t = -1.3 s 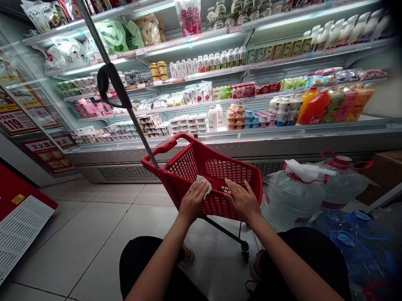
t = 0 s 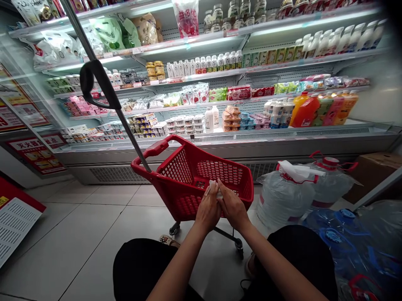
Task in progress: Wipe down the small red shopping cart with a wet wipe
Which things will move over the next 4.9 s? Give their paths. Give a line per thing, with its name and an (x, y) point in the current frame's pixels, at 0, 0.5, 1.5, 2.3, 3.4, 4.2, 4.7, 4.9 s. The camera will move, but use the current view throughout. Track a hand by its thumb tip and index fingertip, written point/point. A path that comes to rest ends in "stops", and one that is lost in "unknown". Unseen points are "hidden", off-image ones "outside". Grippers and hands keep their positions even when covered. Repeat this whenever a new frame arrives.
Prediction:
white wet wipe: (214, 189) (213, 190) (223, 196) (219, 196) (231, 198) (236, 187) (228, 196) (216, 203)
left hand: (218, 201)/(218, 183) (219, 220)/(217, 191) (210, 202)/(208, 182) (205, 203)/(206, 183) (210, 211)/(215, 190) (210, 214)/(220, 195) (213, 215)/(211, 190) (213, 216)/(208, 192)
right hand: (219, 198)/(219, 181) (212, 203)/(211, 185) (232, 204)/(221, 188) (229, 203)/(217, 188) (243, 204)/(229, 195) (247, 194)/(232, 185) (236, 207)/(223, 195) (224, 214)/(211, 204)

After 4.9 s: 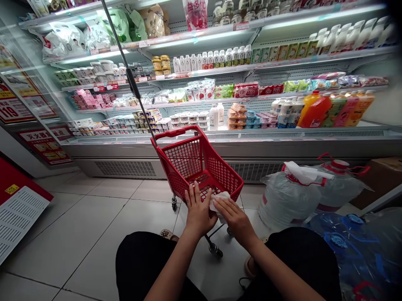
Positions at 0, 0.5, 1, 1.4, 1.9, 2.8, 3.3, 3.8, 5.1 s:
small red shopping cart: (199, 170) (198, 171) (201, 172) (204, 172) (207, 171) stops
white wet wipe: (219, 201) (236, 188) (218, 205) (233, 195) (220, 204) (239, 192) (227, 200) (215, 200) (239, 182)
left hand: (215, 213)/(211, 189) (214, 204)/(203, 185) (207, 204)/(205, 187) (208, 204)/(208, 187) (206, 213)/(207, 190) (211, 214)/(213, 191) (208, 212)/(208, 191) (207, 214)/(205, 190) (211, 219)/(220, 199)
right hand: (227, 212)/(214, 202) (243, 196)/(231, 190) (229, 211)/(216, 202) (242, 204)/(231, 194) (229, 214)/(216, 205) (249, 206)/(237, 192) (236, 210)/(224, 198) (213, 214)/(201, 201) (254, 191)/(236, 183)

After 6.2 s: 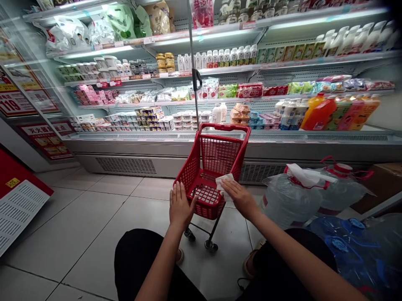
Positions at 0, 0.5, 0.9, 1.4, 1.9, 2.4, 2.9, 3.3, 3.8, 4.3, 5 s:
small red shopping cart: (211, 172) (213, 171) (214, 171) (213, 170) (214, 171) (216, 172) (219, 171) (217, 172) (217, 172) (219, 171) (221, 170)
white wet wipe: (224, 184) (225, 177) (210, 193) (216, 184) (227, 174) (218, 183) (221, 184) (229, 174) (235, 169) (219, 181) (214, 188)
left hand: (198, 198)/(185, 183) (200, 202)/(188, 184) (202, 204)/(200, 187) (204, 204)/(201, 187) (201, 205)/(205, 190) (202, 202)/(199, 185) (208, 200)/(199, 181) (202, 199)/(199, 180) (201, 197)/(200, 179) (206, 197)/(204, 178) (208, 201)/(205, 179)
right hand: (233, 193)/(220, 183) (230, 186)/(219, 177) (218, 201)/(204, 193) (221, 194)/(209, 185) (231, 180)/(220, 173) (224, 193)/(211, 183) (224, 194)/(212, 182) (234, 182)/(222, 173) (242, 176)/(230, 168) (223, 191)/(212, 181) (219, 196)/(206, 188)

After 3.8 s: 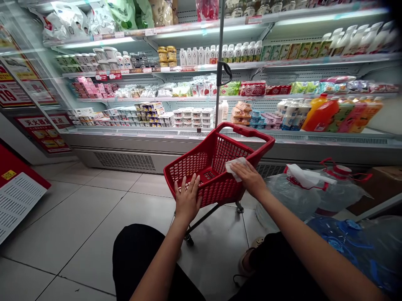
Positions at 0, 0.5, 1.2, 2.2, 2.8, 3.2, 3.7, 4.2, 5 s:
white wet wipe: (236, 167) (219, 179) (213, 186) (217, 186) (216, 187) (229, 177) (228, 177) (225, 179) (236, 169)
left hand: (201, 195)/(200, 177) (205, 195)/(204, 176) (207, 199)/(205, 177) (208, 199)/(207, 177) (207, 200)/(208, 178) (209, 199)/(209, 178) (207, 198)/(210, 180) (203, 197)/(210, 183) (215, 200)/(217, 181)
right hand: (243, 175)/(230, 167) (223, 189)/(212, 179) (219, 194)/(206, 186) (220, 196)/(208, 185) (220, 197)/(207, 187) (234, 187)/(222, 175) (235, 188)/(221, 177) (235, 188)/(220, 177) (242, 178)/(230, 169)

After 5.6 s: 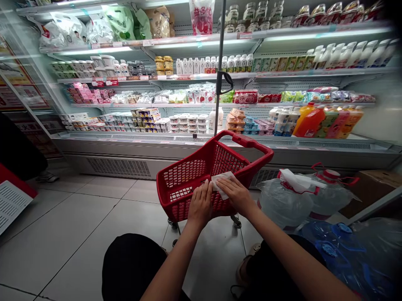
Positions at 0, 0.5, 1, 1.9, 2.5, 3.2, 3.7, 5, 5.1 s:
white wet wipe: (222, 183) (225, 183) (224, 185) (239, 176) (229, 182) (221, 187) (222, 187) (212, 195) (211, 195)
left hand: (210, 201)/(213, 182) (215, 200)/(216, 181) (213, 201)/(214, 183) (215, 205)/(217, 185) (210, 210)/(211, 188) (214, 208)/(214, 187) (207, 212)/(208, 192) (198, 214)/(201, 194) (197, 214)/(201, 194)
right hand: (232, 193)/(217, 182) (231, 194)/(216, 182) (229, 195)/(216, 182) (241, 187)/(230, 175) (233, 194)/(220, 182) (228, 199)/(214, 186) (228, 198)/(215, 185) (221, 206)/(206, 194) (221, 206)/(205, 194)

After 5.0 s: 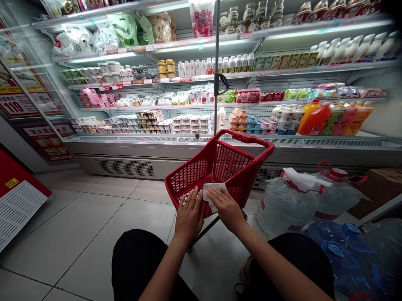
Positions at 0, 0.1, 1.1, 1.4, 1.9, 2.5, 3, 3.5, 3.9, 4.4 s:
white wet wipe: (214, 193) (213, 193) (213, 193) (213, 194) (201, 206) (207, 205) (226, 190) (213, 211) (229, 192) (230, 190)
left hand: (200, 211)/(203, 192) (200, 211)/(203, 192) (202, 211)/(202, 191) (196, 211)/(196, 193) (189, 206)/(191, 188) (198, 217)/(195, 198) (194, 216)/(198, 195) (199, 220)/(203, 201) (209, 224)/(209, 200) (208, 218)/(213, 201)
right hand: (222, 204)/(208, 191) (223, 204)/(207, 192) (219, 205)/(206, 193) (223, 203)/(208, 193) (202, 216)/(190, 206) (213, 216)/(198, 203) (234, 203)/(220, 187) (217, 224)/(201, 211) (237, 204)/(222, 189) (237, 203)/(223, 186)

